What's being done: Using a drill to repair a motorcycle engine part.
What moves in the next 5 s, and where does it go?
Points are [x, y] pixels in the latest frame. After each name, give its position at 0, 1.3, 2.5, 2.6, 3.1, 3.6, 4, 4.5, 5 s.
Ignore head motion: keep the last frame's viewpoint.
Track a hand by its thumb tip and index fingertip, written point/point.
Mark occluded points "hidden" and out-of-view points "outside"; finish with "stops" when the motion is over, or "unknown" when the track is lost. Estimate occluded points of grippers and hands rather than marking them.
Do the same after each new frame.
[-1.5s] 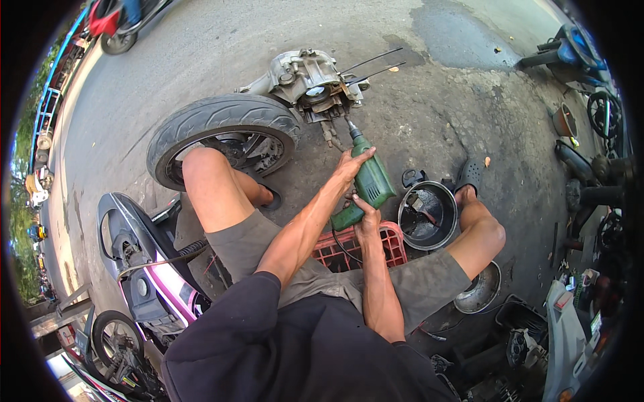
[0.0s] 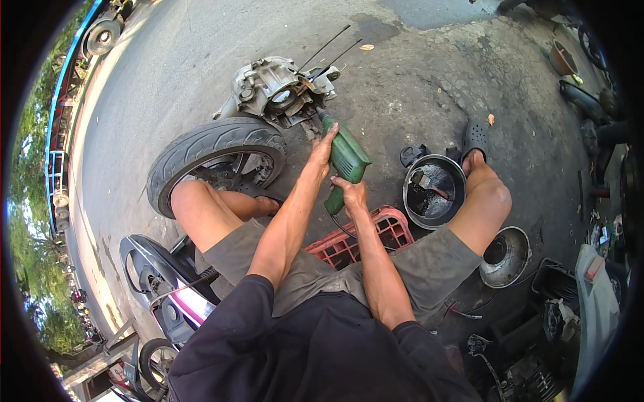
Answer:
green corded electric drill: [345, 156] [330, 150] [326, 141] [326, 138] [326, 136] [325, 136] [326, 142] [328, 142] [339, 141]
left hand: [335, 124]/[336, 132] [328, 161]/[307, 137] [344, 156]/[321, 141] [343, 152]/[321, 139] [342, 150]/[324, 138] [341, 149]/[323, 137] [341, 155]/[324, 142] [344, 156]/[325, 142] [349, 132]/[328, 132]

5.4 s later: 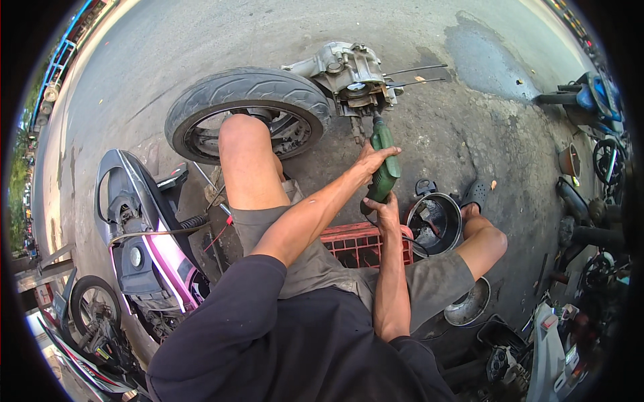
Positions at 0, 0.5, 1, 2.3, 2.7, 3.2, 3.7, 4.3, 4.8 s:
left hand: [399, 150]/[380, 143] [394, 150]/[380, 141] [397, 150]/[375, 139] [404, 147]/[384, 136] [403, 146]/[384, 136] [408, 148]/[385, 137] [407, 146]/[380, 133] [412, 147]/[385, 131] [413, 152]/[387, 134]
right hand: [367, 200]/[376, 182] [385, 203]/[386, 191] [351, 190]/[359, 186] [361, 189]/[367, 188] [364, 190]/[369, 188] [365, 192]/[372, 185] [367, 186]/[369, 185] [370, 186]/[375, 182] [371, 188]/[376, 184]

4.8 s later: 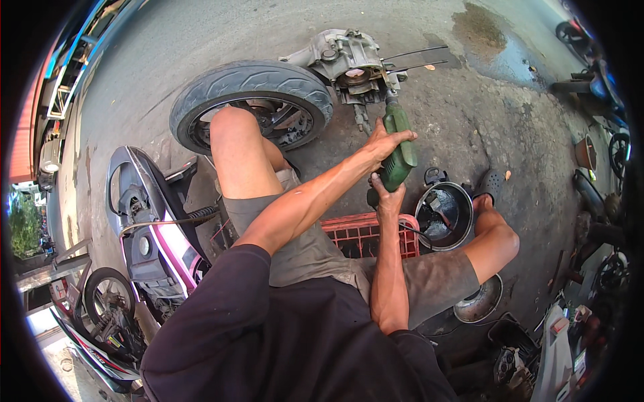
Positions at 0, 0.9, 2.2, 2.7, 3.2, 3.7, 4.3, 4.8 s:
green corded electric drill: [399, 143] [386, 137] [378, 140] [373, 141] [373, 140] [367, 140] [357, 137] [353, 137]
left hand: [415, 137]/[389, 121] [402, 130]/[382, 118] [393, 132]/[371, 121] [389, 132]/[362, 123] [391, 129]/[364, 121] [384, 129]/[362, 121] [370, 125]/[351, 117] [367, 125]/[348, 116]
right hand: [373, 176]/[379, 171] [364, 176]/[366, 175] [359, 181]/[362, 176] [356, 182]/[359, 177] [357, 181]/[359, 174] [352, 183]/[355, 183] [341, 183]/[348, 185] [341, 185]/[346, 182]

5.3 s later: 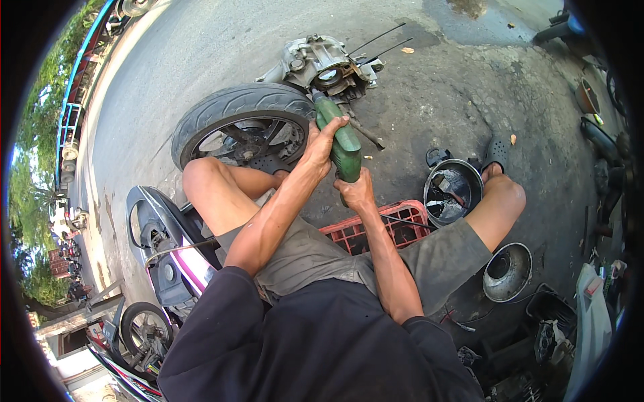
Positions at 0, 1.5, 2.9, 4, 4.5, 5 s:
left hand: [346, 118]/[329, 116] [351, 124]/[336, 120] [351, 117]/[332, 115] [342, 132]/[337, 123] [347, 119]/[338, 107] [355, 122]/[343, 110]
right hand: [337, 182]/[342, 180] [337, 182]/[342, 177] [344, 177]/[347, 178] [340, 184]/[345, 171] [341, 175]/[349, 171] [353, 179]/[358, 177]

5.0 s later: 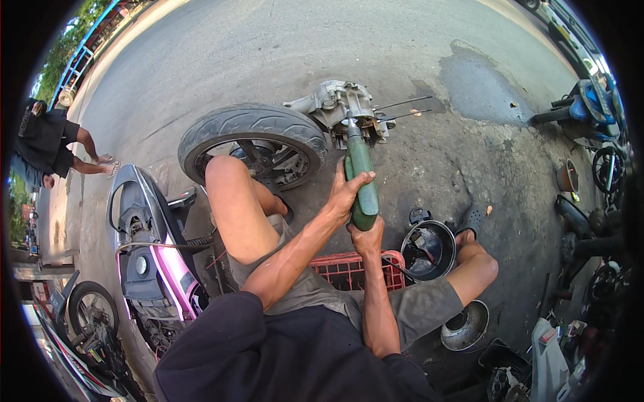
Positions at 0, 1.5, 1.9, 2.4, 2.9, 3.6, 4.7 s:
green corded electric drill: [360, 177] [361, 170] [360, 166] [362, 174] [357, 163] [360, 188] [364, 194]
left hand: [372, 175]/[359, 161] [371, 161]/[354, 147] [370, 156]/[353, 145] [372, 166]/[356, 153] [365, 152]/[357, 145] [367, 175]/[360, 167] [370, 179]/[355, 173]
right hand: [351, 223]/[355, 222] [352, 214]/[356, 215] [351, 211]/[355, 209] [352, 219]/[356, 221] [349, 208]/[354, 205] [350, 229]/[353, 226] [346, 239]/[358, 231]

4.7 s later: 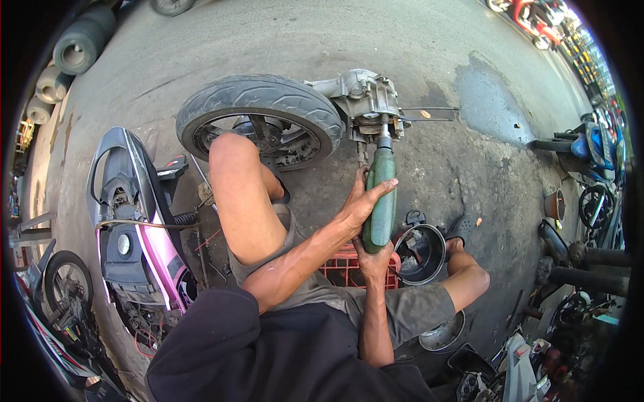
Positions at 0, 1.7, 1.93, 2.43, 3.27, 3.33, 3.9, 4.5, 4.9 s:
green corded electric drill: [380, 194] [360, 199] [360, 198] [364, 197] [375, 180] [376, 179] [377, 178] [376, 178] [383, 177]
left hand: [395, 183]/[372, 169] [368, 181]/[365, 188] [370, 181]/[365, 186] [373, 180]/[365, 184] [392, 168]/[372, 156] [394, 168]/[372, 156] [397, 166]/[377, 154] [396, 166]/[376, 154] [402, 166]/[382, 153]
right hand: [353, 236]/[365, 229] [345, 233]/[357, 227] [345, 229]/[354, 223] [349, 227]/[356, 222] [355, 210]/[359, 210] [355, 209]/[359, 210] stops

